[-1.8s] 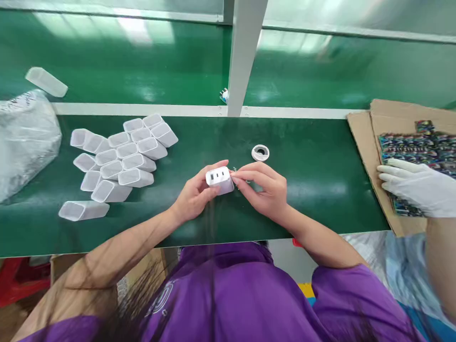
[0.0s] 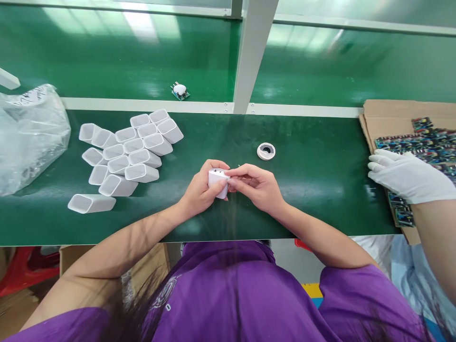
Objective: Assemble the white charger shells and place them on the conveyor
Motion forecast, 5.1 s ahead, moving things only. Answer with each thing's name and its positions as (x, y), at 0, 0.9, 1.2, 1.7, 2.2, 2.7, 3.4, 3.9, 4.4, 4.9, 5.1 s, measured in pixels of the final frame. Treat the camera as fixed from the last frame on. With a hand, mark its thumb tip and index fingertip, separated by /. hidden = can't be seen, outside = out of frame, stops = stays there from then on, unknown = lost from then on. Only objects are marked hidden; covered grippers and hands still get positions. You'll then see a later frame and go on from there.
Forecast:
white charger shell: (218, 182) (215, 171) (202, 178) (176, 188) (176, 73) (92, 61) stops
white charger shell: (170, 130) (170, 130) (170, 130) (170, 130) (170, 130) (170, 130) (217, 152) (209, 157) (216, 163) (218, 165) (219, 166)
left hand: (229, 179)/(226, 171) (227, 182)/(220, 157) (228, 181)/(221, 166) (218, 158)/(225, 163) (201, 142)/(215, 150) (207, 142)/(214, 154) (222, 165)/(214, 150) (218, 167)/(207, 145) (209, 149)/(222, 159) (209, 148)/(228, 161) (212, 152)/(227, 163)
right hand: (229, 183)/(224, 176) (233, 182)/(232, 157) (226, 182)/(227, 163) (227, 183)/(229, 165) (191, 84)/(191, 66) (182, 134)/(177, 132) (239, 155)/(235, 151) (241, 166)/(242, 171) (244, 163)/(241, 166) (239, 164)/(233, 167) (239, 165)/(234, 167)

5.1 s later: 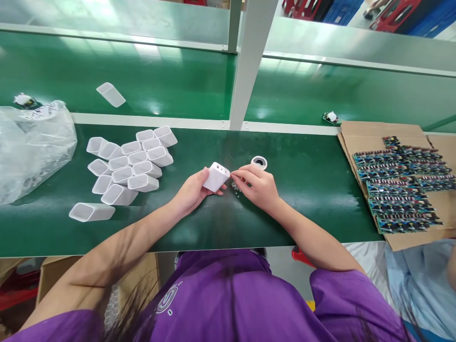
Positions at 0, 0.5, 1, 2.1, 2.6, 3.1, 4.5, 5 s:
white charger shell: (217, 177) (223, 181) (227, 183) (215, 187) (216, 189) (212, 189) (186, 103) (124, 98)
left hand: (211, 164)/(224, 174) (218, 174)/(226, 170) (231, 194)/(227, 174) (222, 183)/(224, 176) (222, 186)/(224, 180) (223, 190)/(221, 182) (195, 149)/(205, 152) (202, 154)/(206, 157)
right hand: (234, 175)/(230, 177) (237, 176)/(233, 178) (239, 178)/(233, 180) (224, 188)/(221, 179) (224, 189)/(222, 184) (224, 192)/(222, 189) (198, 107)/(197, 93) (178, 143)/(181, 147)

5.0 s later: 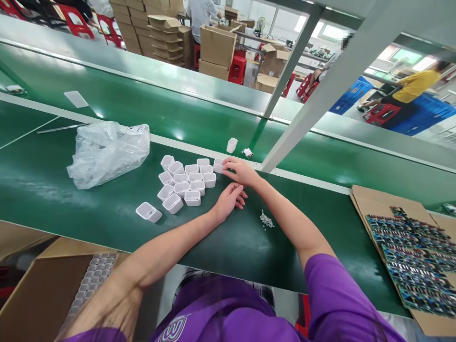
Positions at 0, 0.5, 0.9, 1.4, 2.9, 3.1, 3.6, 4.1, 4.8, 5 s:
white charger shell: (219, 166) (228, 166) (248, 194) (246, 195) (259, 221) (256, 214) (253, 215) (255, 211) stops
left hand: (242, 185)/(244, 188) (240, 185)/(237, 184) (250, 187)/(248, 189) (250, 192)/(245, 186) (264, 226)/(264, 213) (262, 219)/(256, 207) (261, 219)/(256, 205) (262, 218)/(257, 203) (265, 226)/(259, 205) (265, 227)/(259, 205)
right hand: (223, 171)/(223, 175) (228, 170)/(228, 166) (259, 204)/(252, 201) (262, 209)/(258, 211) (270, 211)/(268, 212) (270, 213)/(268, 215) (265, 211)/(263, 213) (268, 211)/(265, 213) stops

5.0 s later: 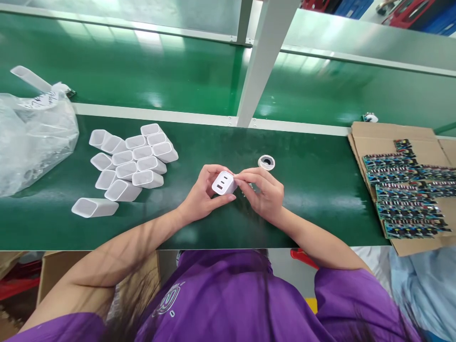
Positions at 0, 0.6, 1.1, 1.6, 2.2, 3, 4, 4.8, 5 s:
white charger shell: (224, 183) (224, 186) (219, 177) (220, 174) (211, 167) (211, 181) (219, 190) (223, 192) (224, 193)
round white and black ring tool: (266, 162) (266, 162) (266, 162) (266, 162) (266, 162) (266, 162) (245, 186) (244, 191) (243, 192)
left hand: (235, 199)/(226, 174) (238, 201)/(227, 175) (231, 190)/(222, 167) (228, 182)/(225, 162) (214, 171)/(218, 155) (221, 177)/(221, 171) (230, 184)/(231, 178) (229, 194)/(231, 183) (230, 194)/(230, 183)
right hand: (238, 180)/(234, 180) (237, 182)/(232, 181) (235, 182)/(225, 173) (235, 180)/(226, 171) (235, 213)/(221, 171) (251, 166)/(246, 151) (237, 179)/(236, 176) (237, 188)/(235, 186) (237, 189)/(234, 187)

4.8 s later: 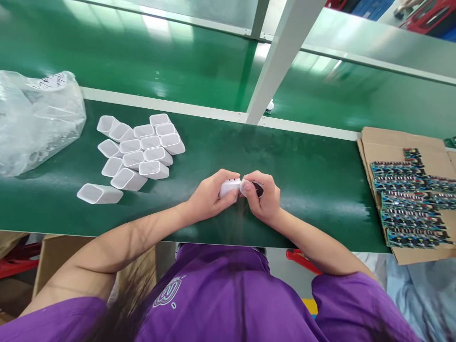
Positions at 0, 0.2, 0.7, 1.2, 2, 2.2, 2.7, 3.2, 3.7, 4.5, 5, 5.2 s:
round white and black ring tool: (252, 188) (250, 189) (257, 180) (261, 183) (255, 187) (253, 188) (250, 189) (255, 184) (253, 187) (250, 188) (258, 180) (268, 168)
left hand: (236, 190)/(238, 179) (236, 190)/(237, 180) (235, 183)/(236, 161) (243, 189)/(239, 182) (241, 189)/(236, 187) (239, 190)/(235, 189) (236, 193)/(233, 189) (240, 187)/(236, 184) (240, 189)/(235, 186) (237, 193)/(231, 185) (242, 186)/(238, 180) (236, 185)/(237, 175)
right hand: (245, 184)/(243, 182) (244, 186)/(243, 183) (250, 173)/(250, 167) (252, 172)/(256, 174) (249, 179)/(250, 181) (249, 180)/(248, 182) (244, 180)/(244, 184) (252, 173)/(252, 178) (247, 178)/(247, 181) (244, 178)/(244, 182) (252, 167)/(252, 170) (262, 155)/(260, 158)

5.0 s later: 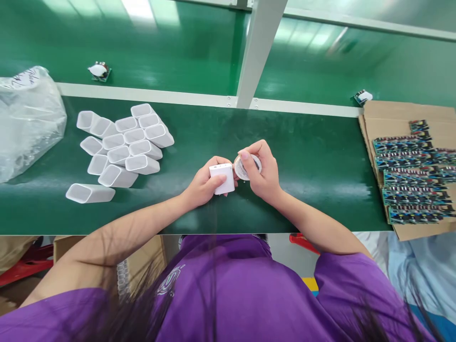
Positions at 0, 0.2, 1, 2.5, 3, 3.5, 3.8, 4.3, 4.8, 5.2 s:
white charger shell: (222, 178) (218, 174) (213, 167) (175, 124) (155, 93) (129, 52) stops
white charger shell: (159, 135) (159, 135) (159, 135) (159, 135) (159, 135) (189, 125) (213, 152) (212, 154) (215, 157) (218, 160)
round white and black ring tool: (247, 166) (258, 153) (265, 141) stops
left hand: (233, 174)/(230, 168) (226, 174)/(228, 163) (231, 177)/(234, 156) (190, 129)/(216, 132) (207, 134)/(221, 141) (207, 137)/(217, 143) (207, 138)/(221, 146) (209, 143)/(220, 143) (215, 150)/(221, 145) (226, 169)/(228, 146)
right hand: (241, 154)/(243, 157) (252, 140)/(252, 143) (260, 136)/(257, 134) (208, 133)/(201, 109) (182, 83)/(174, 75) (198, 132)/(198, 132) (236, 165)/(228, 163) (253, 168)/(250, 171) (251, 165)/(250, 169) (233, 174)/(231, 176)

